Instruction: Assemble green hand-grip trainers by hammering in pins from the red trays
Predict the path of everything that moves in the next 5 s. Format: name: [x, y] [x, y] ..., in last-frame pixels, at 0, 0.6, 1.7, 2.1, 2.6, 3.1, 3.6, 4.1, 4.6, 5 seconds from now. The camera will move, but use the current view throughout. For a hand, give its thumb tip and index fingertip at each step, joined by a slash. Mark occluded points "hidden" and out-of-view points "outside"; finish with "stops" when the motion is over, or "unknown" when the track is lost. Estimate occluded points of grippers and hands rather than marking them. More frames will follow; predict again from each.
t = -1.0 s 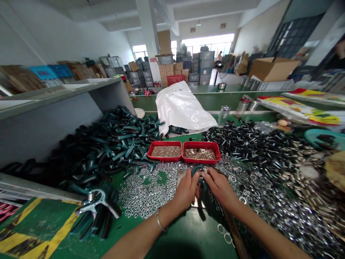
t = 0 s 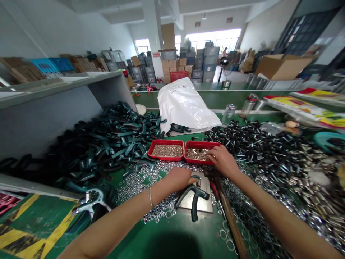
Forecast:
wooden-handled hammer: [227, 210] [227, 210] [227, 210] [227, 210] [245, 213] [240, 201] [253, 189] stops
red-handled screwdriver: [215, 191] [215, 191] [215, 191] [215, 191] [215, 191] [215, 191] [215, 191] [220, 180] [221, 178] [221, 177]
left hand: [197, 176]/[191, 173] [194, 151]/[193, 152] [198, 148]/[196, 147] [194, 175]/[195, 176] [196, 186]/[194, 189] [199, 205]/[198, 188] [188, 194]/[186, 177] [190, 193]/[188, 180] unknown
right hand: [206, 157]/[205, 158] [204, 150]/[204, 151] [200, 174]/[201, 177] [203, 176]/[205, 177] [223, 189]/[228, 191] [232, 196]/[228, 185] [227, 188]/[227, 190] [220, 181]/[222, 181] [174, 152]/[175, 152] [172, 151]/[173, 150]

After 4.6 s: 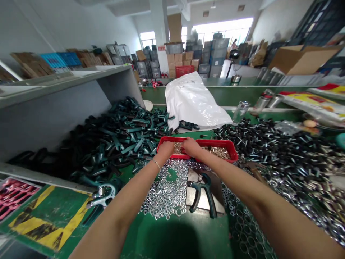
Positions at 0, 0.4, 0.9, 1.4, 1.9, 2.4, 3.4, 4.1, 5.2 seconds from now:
green hand-grip trainer: [202, 189] [202, 189] [204, 190] [203, 190] [204, 190] [203, 189] [213, 198] [213, 198] [218, 198]
wooden-handled hammer: [267, 189] [267, 189] [267, 189] [267, 189] [267, 189] [267, 189] [274, 195] [259, 204] [277, 223]
right hand: [184, 150]/[185, 150] [182, 149]/[183, 148] [212, 179]/[211, 181] [213, 184]/[212, 185] [216, 182]/[213, 183] [208, 178]/[210, 178] [260, 187]/[261, 183] [242, 198]/[238, 200] [248, 205]/[248, 217]

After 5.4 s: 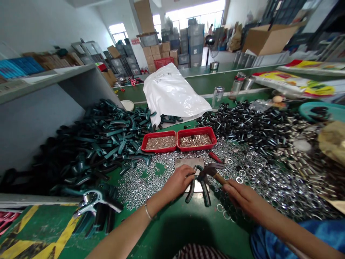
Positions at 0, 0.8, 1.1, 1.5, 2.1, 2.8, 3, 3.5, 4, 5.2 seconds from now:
wooden-handled hammer: [231, 189] [248, 169] [253, 174] [253, 174] [253, 174] [253, 174] [253, 174] [253, 174] [253, 174] [281, 177]
red-handled screwdriver: [216, 158] [216, 158] [216, 153] [209, 160] [197, 166] [206, 160] [205, 161] [205, 154] [209, 156] [209, 156]
left hand: [193, 174]/[195, 172] [154, 142]/[154, 142] [151, 140]/[153, 139] [183, 171]/[184, 172] [192, 195]/[197, 193] [192, 190]/[194, 192] [192, 191]/[195, 192] [193, 189]/[195, 189] [195, 174]/[194, 176] [197, 177]/[196, 178]
right hand: [225, 185]/[229, 196] [229, 157]/[231, 158] [215, 156]/[218, 156] [204, 162]/[205, 163] [193, 169]/[196, 168] [199, 164]/[202, 164] [198, 166]/[200, 166] [202, 153]/[200, 159] [217, 157]/[219, 155] [256, 156]/[258, 165]

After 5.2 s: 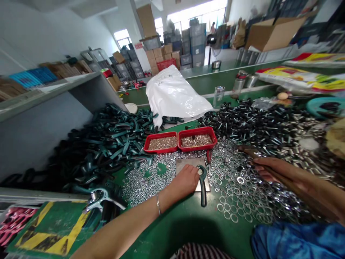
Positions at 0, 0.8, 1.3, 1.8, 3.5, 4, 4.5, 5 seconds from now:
green hand-grip trainer: [202, 179] [195, 181] [197, 180] [100, 199] hidden hidden hidden hidden
wooden-handled hammer: [278, 176] [217, 184] [225, 168] [230, 158] stops
stack of green hand-grip trainers: [102, 206] [102, 206] [102, 206] [103, 209] [126, 236] [133, 222] [138, 224] [148, 231]
left hand: [197, 176]/[196, 178] [190, 188]/[189, 185] [191, 191]/[188, 188] [94, 219]/[92, 216] outside/[115, 232] [122, 257]/[125, 226] outside/[102, 243] outside/[126, 239]
right hand: [256, 156]/[259, 165] [217, 186]/[221, 190] unknown

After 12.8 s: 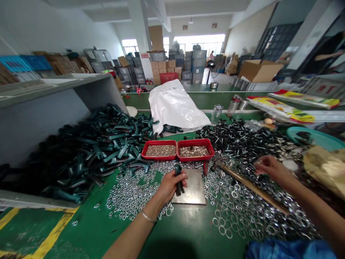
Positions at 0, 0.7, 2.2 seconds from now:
green plastic grip handle: [178, 179] [189, 180] [196, 187]
left hand: [187, 175]/[185, 174] [195, 182]/[193, 180] [197, 192]/[198, 181]
right hand: [255, 162]/[256, 164] [199, 179]/[200, 181] [199, 176]/[199, 175]

